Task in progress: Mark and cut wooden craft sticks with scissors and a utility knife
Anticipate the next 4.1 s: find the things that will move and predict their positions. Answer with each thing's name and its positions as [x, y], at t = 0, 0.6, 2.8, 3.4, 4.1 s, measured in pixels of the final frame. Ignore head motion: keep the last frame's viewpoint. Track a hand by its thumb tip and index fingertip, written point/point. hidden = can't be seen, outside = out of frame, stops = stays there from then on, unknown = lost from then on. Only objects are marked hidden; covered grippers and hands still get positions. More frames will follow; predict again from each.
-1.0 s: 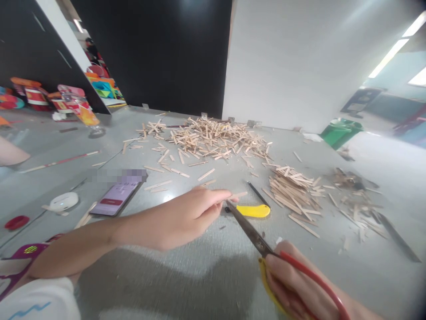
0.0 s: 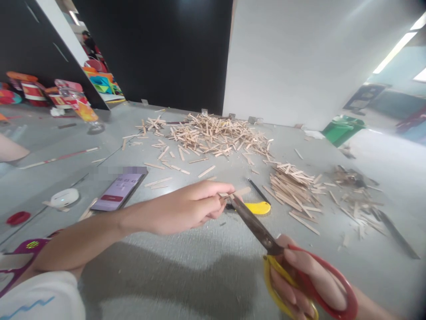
red and yellow handled scissors: [276, 251] [275, 248] [276, 264] [274, 259] [276, 254]
left hand: [226, 199]/[237, 203] [228, 200]/[237, 210] [234, 212]/[239, 197] [236, 205]/[240, 194] [226, 206]/[239, 206]
right hand: [279, 244]/[288, 301] [270, 238]/[296, 292] [277, 278]/[288, 315] [282, 267]/[284, 301] [263, 250]/[298, 306]

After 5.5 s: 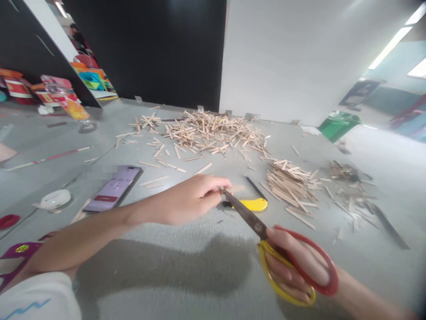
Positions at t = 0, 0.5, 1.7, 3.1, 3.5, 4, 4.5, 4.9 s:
wooden craft stick: [230, 190] [221, 189] [232, 193] [228, 190] [229, 193] [230, 194] [229, 193] [229, 188]
red and yellow handled scissors: [267, 236] [261, 232] [269, 244] [269, 257] [267, 259] [269, 261] [273, 259] [277, 257]
left hand: [222, 196]/[217, 206] [218, 191]/[217, 199] [225, 190]/[237, 202] [236, 203]/[241, 196] [234, 209]/[233, 202] [238, 214]/[237, 204] [230, 215]/[232, 205] [236, 205]/[237, 200]
right hand: [261, 225]/[289, 274] [264, 218]/[287, 271] [268, 237]/[292, 289] [279, 272]/[276, 297] [269, 267]/[278, 309] [264, 267]/[280, 316] unknown

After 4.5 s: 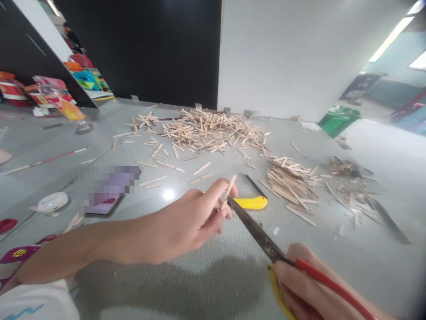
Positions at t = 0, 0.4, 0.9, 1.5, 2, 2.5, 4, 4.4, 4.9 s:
wooden craft stick: [228, 193] [226, 187] [211, 182] [216, 277] [224, 210] [224, 175] [227, 198] [224, 196] [218, 196]
red and yellow handled scissors: [272, 260] [277, 259] [278, 220] [250, 230] [251, 229] [262, 220] [260, 187] stops
yellow utility knife: [249, 203] [249, 203] [249, 203] [249, 203] [249, 203] [249, 203] [250, 199] [275, 183] [271, 199]
left hand: [229, 215]/[231, 204] [234, 205]/[235, 199] [228, 215]/[215, 219] unknown

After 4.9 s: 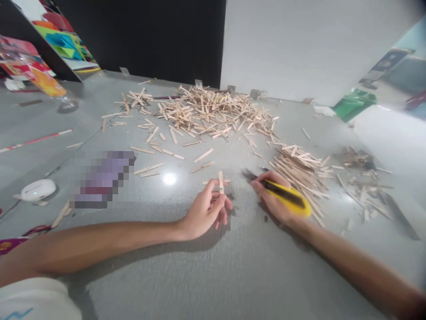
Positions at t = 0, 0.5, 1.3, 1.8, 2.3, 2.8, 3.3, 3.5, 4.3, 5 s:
wooden craft stick: [221, 187] [228, 191] [227, 192] [227, 193] [228, 190] [230, 187] stops
yellow utility knife: [282, 194] [276, 217] [272, 219] [274, 218] [272, 221] [271, 218] [271, 215] [272, 214] [270, 222] [271, 226]
left hand: [228, 195]/[228, 190] [236, 197]/[233, 197] [234, 200]/[233, 199] [234, 203]/[228, 203] [236, 200]/[237, 196] [234, 197]/[227, 212] [234, 198]/[225, 215] stops
right hand: [253, 181]/[256, 181] [246, 202]/[238, 198] [245, 205]/[236, 200] [243, 203]/[236, 200] [244, 206]/[235, 200] [244, 204]/[238, 197] [244, 201]/[238, 194] stops

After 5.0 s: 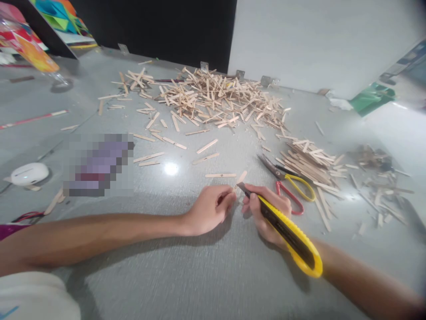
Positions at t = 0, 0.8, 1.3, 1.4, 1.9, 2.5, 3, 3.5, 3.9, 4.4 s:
yellow utility knife: [285, 229] [285, 236] [284, 236] [277, 240] [290, 227] [285, 237] [282, 236] [275, 240] [276, 242] [283, 243]
left hand: [238, 192]/[229, 211] [243, 192]/[235, 211] [245, 194]/[237, 213] [245, 194]/[236, 213] [242, 194]/[235, 214] [244, 193]/[235, 212] [244, 194]/[238, 211] [244, 194]/[236, 212] [243, 193]/[234, 212] [242, 190]/[240, 200]
right hand: [251, 195]/[244, 190] [251, 200]/[242, 195] [246, 201]/[243, 199] [247, 203]/[240, 202] [251, 194]/[246, 195] [252, 200]/[248, 198] [247, 200]/[244, 198] [248, 203]/[239, 201] [246, 202]/[242, 200] [251, 204]/[250, 202]

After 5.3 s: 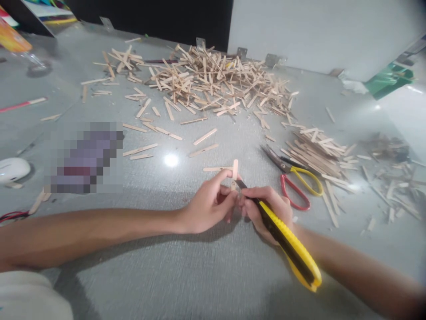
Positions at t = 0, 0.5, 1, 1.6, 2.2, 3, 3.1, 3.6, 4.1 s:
yellow utility knife: [286, 237] [286, 244] [294, 234] [292, 233] [292, 219] [295, 216] [293, 220] [294, 226] [296, 236]
left hand: [244, 191]/[242, 187] [240, 188]/[236, 187] [240, 190]/[239, 191] [241, 192]/[235, 190] [239, 193]/[236, 193] [242, 191]/[240, 192] [242, 195]/[238, 193] [240, 201]/[238, 196] [240, 200]/[240, 192]
right hand: [244, 202]/[240, 196] [247, 205]/[239, 188] [251, 199]/[239, 185] [248, 199]/[239, 186] [247, 189]/[234, 183] [249, 193]/[236, 184] [248, 194]/[237, 184] [247, 193]/[235, 186] [251, 197]/[242, 186]

